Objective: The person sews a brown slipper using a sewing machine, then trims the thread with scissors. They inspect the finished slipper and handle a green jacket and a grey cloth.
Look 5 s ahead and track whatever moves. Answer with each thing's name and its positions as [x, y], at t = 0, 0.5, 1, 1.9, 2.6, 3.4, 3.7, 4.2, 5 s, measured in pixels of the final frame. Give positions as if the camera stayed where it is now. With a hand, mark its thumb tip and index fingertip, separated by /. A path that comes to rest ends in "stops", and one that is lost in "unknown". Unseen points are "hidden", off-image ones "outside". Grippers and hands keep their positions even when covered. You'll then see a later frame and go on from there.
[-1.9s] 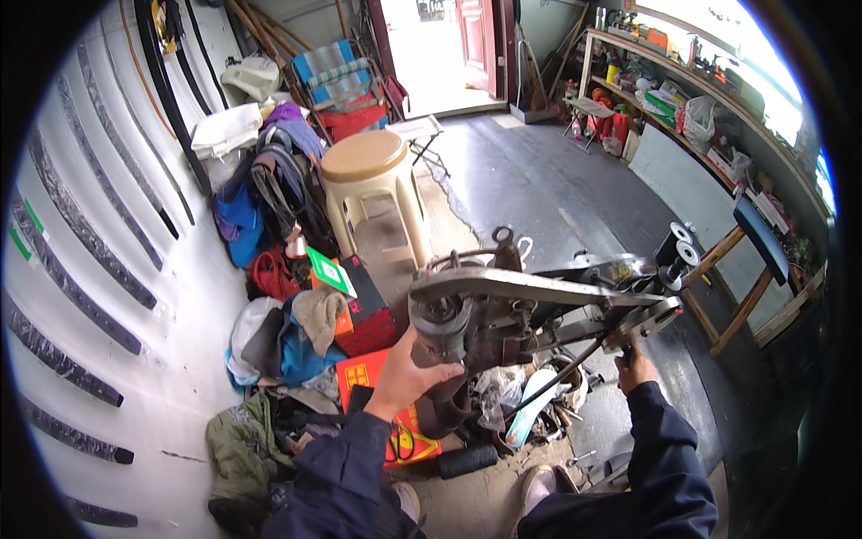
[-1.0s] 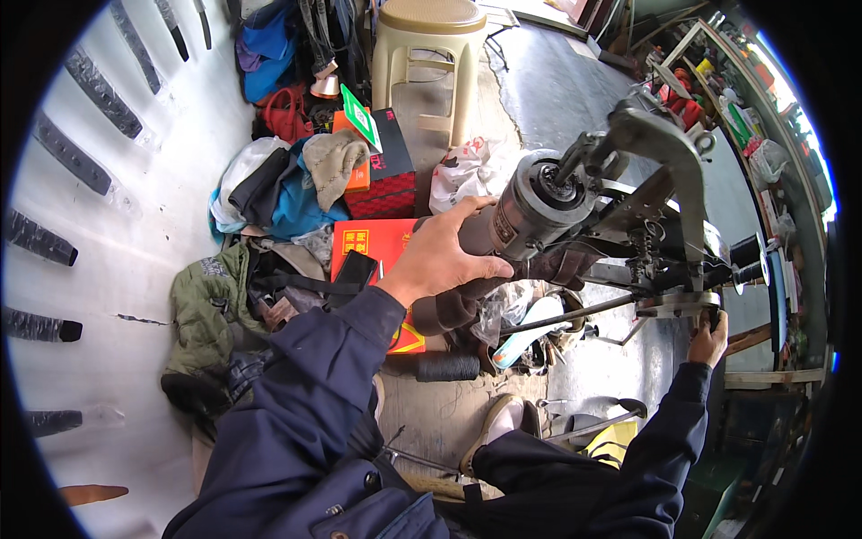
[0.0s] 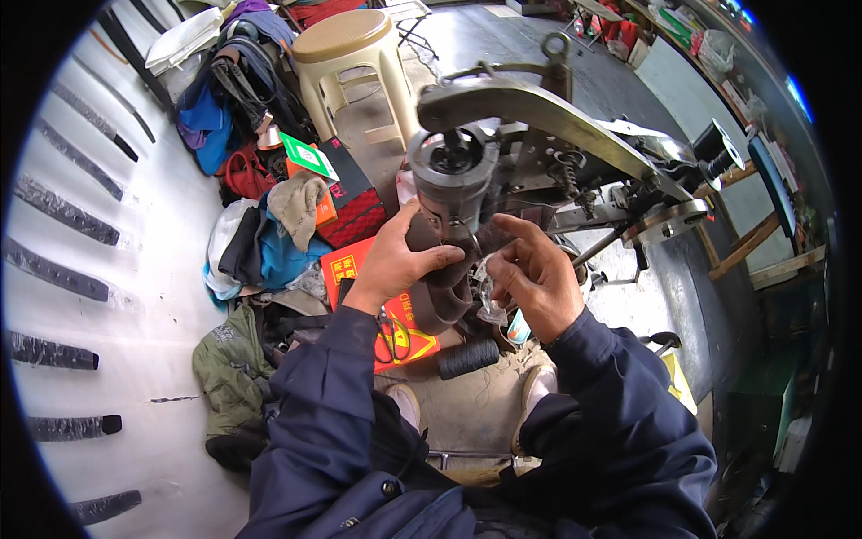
left hand: [462, 256]/[446, 208] [445, 248]/[436, 206] [415, 231]/[436, 207] [409, 223]/[429, 217] [430, 218]/[428, 198] [431, 220]/[426, 199] [431, 219]/[426, 199] [430, 219]/[424, 201] [427, 230]/[419, 191]
right hand: [496, 269]/[495, 227] [447, 321]/[448, 244] [480, 224]/[483, 222] [482, 238]/[484, 231] [647, 256]/[660, 254] [687, 229]/[690, 227] [645, 245]/[643, 242] [631, 255]/[631, 254] [690, 223]/[689, 224]

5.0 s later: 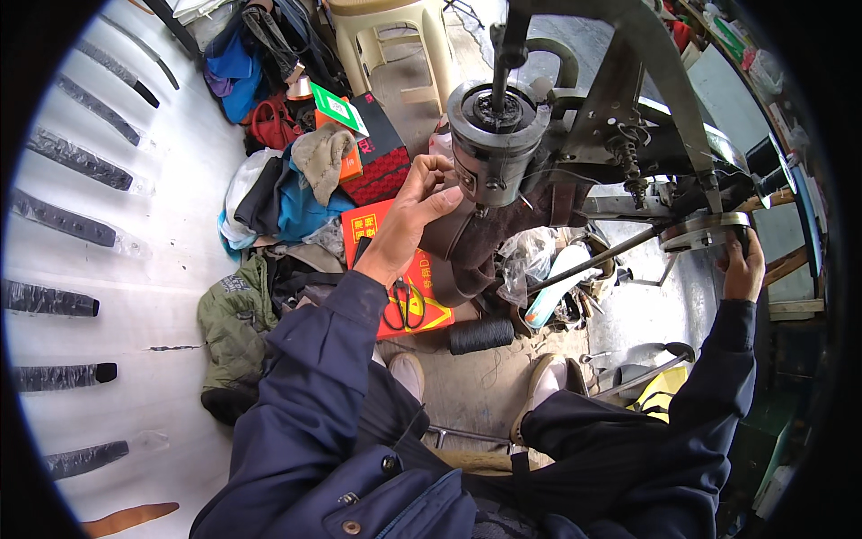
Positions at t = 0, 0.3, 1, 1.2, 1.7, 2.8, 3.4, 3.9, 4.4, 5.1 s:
left hand: [457, 194]/[453, 152] [457, 194]/[456, 161] [448, 163]/[454, 168] [462, 169]/[455, 171] [467, 180]/[455, 176] [466, 185]/[451, 180] [464, 190]/[448, 182] [464, 195]/[446, 185] [462, 199]/[444, 184] [457, 200]/[443, 185]
right hand: [727, 237]/[725, 237] [667, 258]/[670, 262] [655, 259]/[656, 265] [655, 254]/[656, 263] [708, 246]/[709, 247] [715, 244]/[718, 244] [704, 250]/[705, 250] [728, 239]/[728, 240] [728, 234]/[727, 234] [722, 244]/[724, 239]

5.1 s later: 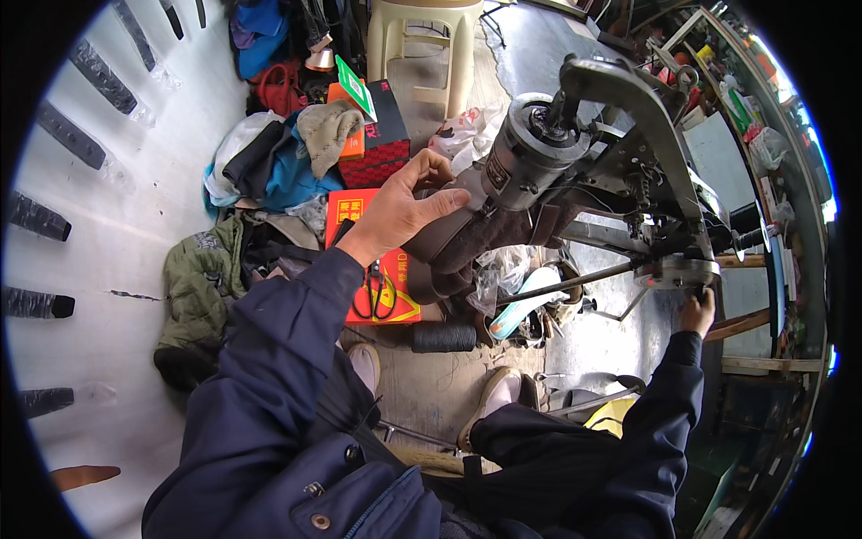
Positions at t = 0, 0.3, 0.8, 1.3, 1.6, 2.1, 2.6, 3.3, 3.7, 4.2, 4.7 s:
left hand: [466, 197]/[453, 181] [468, 197]/[451, 182] [465, 199]/[450, 183] [465, 201]/[448, 184] [461, 202]/[448, 185] [458, 204]/[445, 186] [459, 207]/[443, 186] [455, 211]/[439, 191] [456, 211]/[438, 189] [454, 214]/[437, 191] [449, 217]/[435, 194]
right hand: [689, 291]/[691, 287] [647, 287]/[647, 292] [631, 295]/[635, 299] [641, 295]/[644, 300] [699, 280]/[697, 280] [677, 281]/[674, 286] [645, 286]/[644, 294] [691, 283]/[690, 283] [627, 295]/[630, 302] [643, 295]/[646, 300] [680, 288]/[681, 290]

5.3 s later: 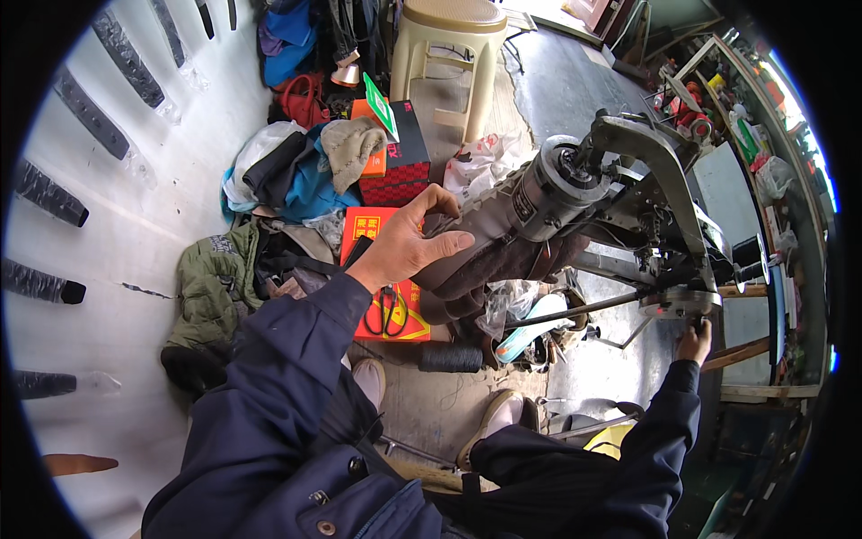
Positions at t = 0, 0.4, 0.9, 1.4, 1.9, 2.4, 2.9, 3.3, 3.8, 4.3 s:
brown slipper: [493, 245] [494, 246] [500, 240] [495, 239] [495, 236] [501, 236] [495, 226] [504, 242] [497, 244] [497, 244]
left hand: [470, 241]/[455, 218] [469, 232]/[457, 219] [473, 229]/[461, 212] [474, 230]/[464, 214] [476, 230]/[464, 212] [475, 225]/[491, 186] [499, 290]/[523, 258] [537, 255]/[519, 177] [479, 267]/[464, 212] [488, 261]/[460, 211]
right hand: [692, 319]/[693, 317] [614, 309]/[607, 315] [541, 264]/[538, 271] [528, 266]/[530, 266] [529, 266]/[530, 260] [522, 263]/[525, 261] [525, 266]/[520, 254] [528, 268]/[522, 260] [533, 267]/[531, 267] [639, 315]/[636, 320]

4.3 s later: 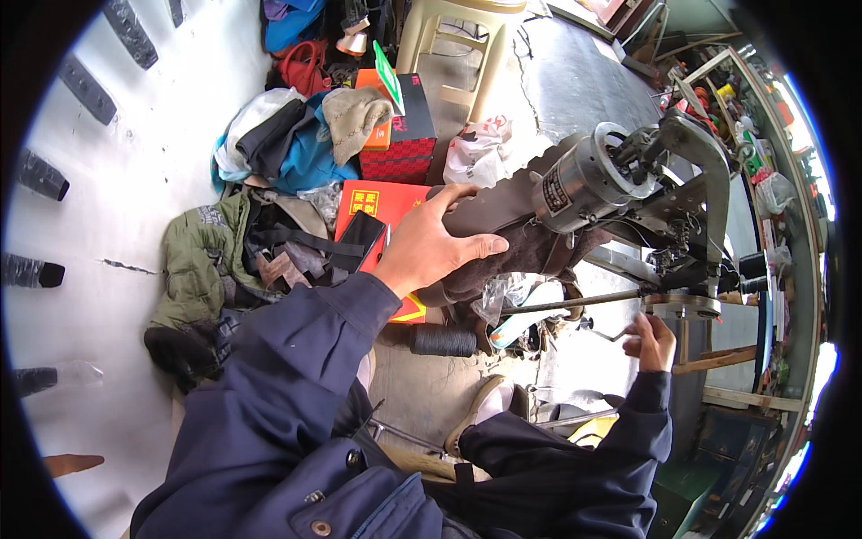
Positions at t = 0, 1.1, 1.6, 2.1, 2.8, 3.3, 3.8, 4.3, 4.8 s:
left hand: [500, 247]/[471, 192] [508, 258]/[481, 193] [505, 263]/[479, 190] [500, 267]/[482, 193] [506, 260]/[486, 188] [505, 258]/[488, 182] [509, 256]/[489, 182] [512, 254]/[490, 183] [516, 255]/[493, 183]
right hand: [639, 312]/[634, 316] [683, 321]/[680, 325] [704, 319]/[698, 323] [690, 313]/[684, 321] [706, 315]/[700, 321] [694, 313]/[687, 321] [659, 313]/[654, 321] [639, 316]/[636, 323] [662, 320]/[661, 321]

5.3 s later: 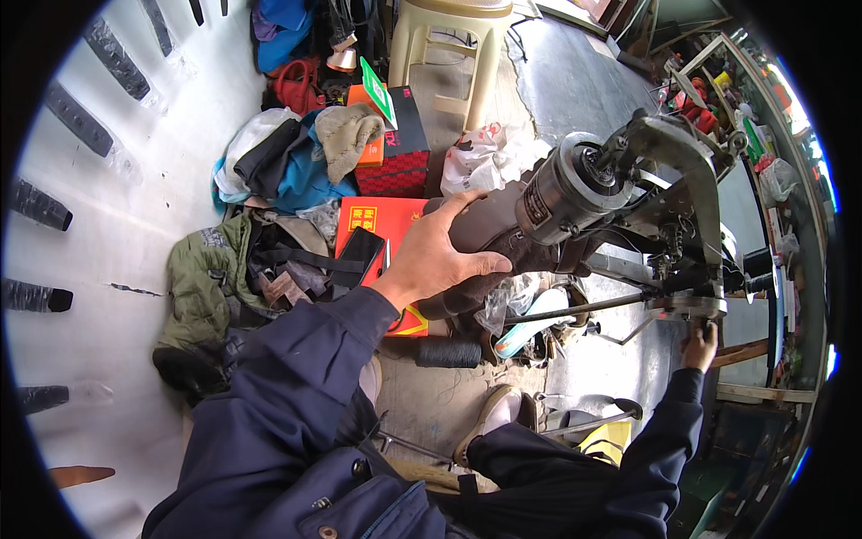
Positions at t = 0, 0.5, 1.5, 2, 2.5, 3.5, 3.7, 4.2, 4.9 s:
left hand: [508, 268]/[487, 197] [512, 268]/[488, 195] [512, 265]/[493, 195] [519, 266]/[497, 184] [519, 266]/[527, 183] [509, 257]/[493, 205] stops
right hand: [697, 318]/[696, 320] [710, 317]/[707, 319] [660, 318]/[657, 323] [648, 323]/[649, 320] [638, 319]/[638, 323] [705, 320]/[704, 324] [652, 322]/[652, 326] [681, 320]/[682, 319] [651, 322]/[650, 323]

